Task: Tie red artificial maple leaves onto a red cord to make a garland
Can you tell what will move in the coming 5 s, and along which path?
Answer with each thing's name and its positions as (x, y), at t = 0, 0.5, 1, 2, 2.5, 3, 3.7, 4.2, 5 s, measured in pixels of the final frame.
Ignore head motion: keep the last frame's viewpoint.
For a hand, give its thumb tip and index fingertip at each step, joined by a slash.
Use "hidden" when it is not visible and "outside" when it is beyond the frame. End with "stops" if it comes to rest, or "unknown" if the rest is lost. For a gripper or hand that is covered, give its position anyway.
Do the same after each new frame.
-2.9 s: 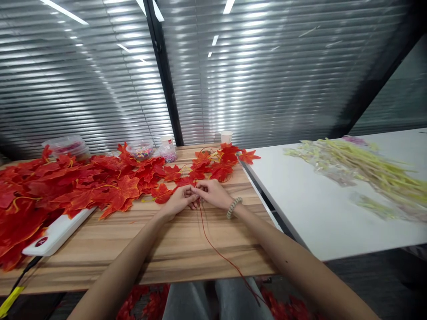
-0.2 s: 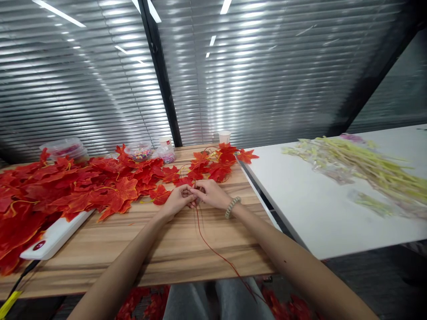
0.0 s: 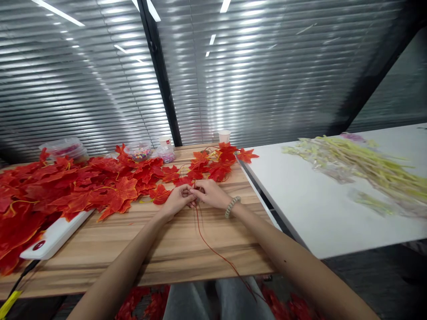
red cord: (200, 233) (200, 233) (201, 232) (210, 230) (211, 227) (210, 224) (215, 220) (216, 217) (221, 218)
red maple leaf sprig with yellow stem: (160, 192) (160, 192) (160, 192) (160, 192) (160, 192) (160, 192) (160, 192) (171, 183) (167, 193)
left hand: (201, 195)/(195, 195) (201, 196)/(196, 195) (199, 194)/(194, 194) (194, 192)/(193, 189) (194, 188)/(191, 188) (189, 184)/(186, 180) (191, 190)/(192, 184) (167, 172)/(167, 174) (190, 192)/(197, 186)
right hand: (191, 191)/(196, 196) (192, 193)/(194, 196) (191, 190)/(195, 195) (191, 184)/(189, 186) (192, 183)/(194, 185) (193, 183)/(192, 186) (197, 178)/(198, 184) (200, 173)/(200, 179) (206, 169)/(206, 173)

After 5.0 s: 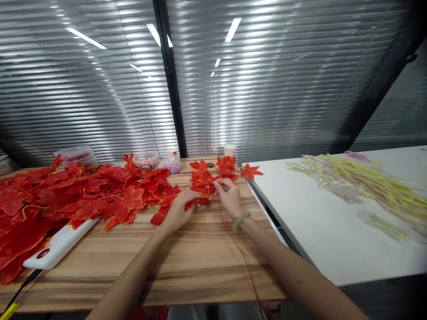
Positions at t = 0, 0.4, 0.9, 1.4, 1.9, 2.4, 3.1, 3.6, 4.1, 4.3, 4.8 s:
red cord: (229, 234) (234, 234) (234, 238) (231, 241) (230, 241) (230, 241) (222, 244) (227, 244) (227, 243) (227, 243) (227, 247)
red maple leaf sprig with yellow stem: (175, 204) (194, 210) (189, 209) (199, 212) (199, 213) (199, 213) (191, 216) (191, 216) (190, 218) (189, 218) (186, 223)
left hand: (198, 204)/(205, 199) (186, 189)/(193, 185) (167, 191)/(170, 189) (192, 191)/(193, 185) (194, 192)/(195, 185) (194, 196)/(195, 184) (195, 196)/(194, 189) (194, 194)/(196, 193) (193, 195)/(197, 195) (192, 203)/(192, 200) (187, 212)/(186, 205)
right hand: (214, 182)/(214, 186) (217, 181)/(214, 185) (215, 183)/(211, 186) (207, 188)/(203, 190) (206, 190)/(202, 192) (205, 190)/(200, 193) (201, 195)/(198, 198) (203, 193)/(198, 196) (202, 196)/(196, 197) (204, 195)/(196, 196) (202, 206)/(189, 204)

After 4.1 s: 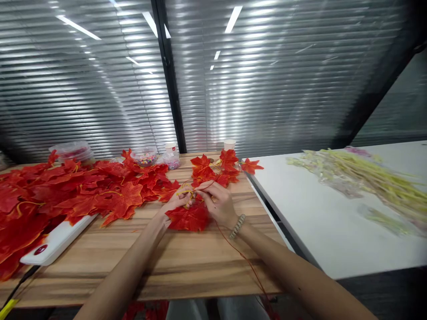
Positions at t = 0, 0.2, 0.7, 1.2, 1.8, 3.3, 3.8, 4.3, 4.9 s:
left hand: (192, 191)/(196, 190) (191, 198)/(191, 196) (186, 208)/(185, 201) (186, 208)/(184, 200) (186, 203)/(186, 199) (191, 203)/(188, 199) (196, 194)/(195, 194) (196, 194)/(196, 195) (197, 195)/(198, 193)
right hand: (201, 191)/(195, 193) (204, 190)/(195, 192) (202, 202)/(188, 199) (201, 202)/(187, 199) (201, 203)/(184, 200) (197, 196)/(190, 200) (201, 193)/(195, 195) stops

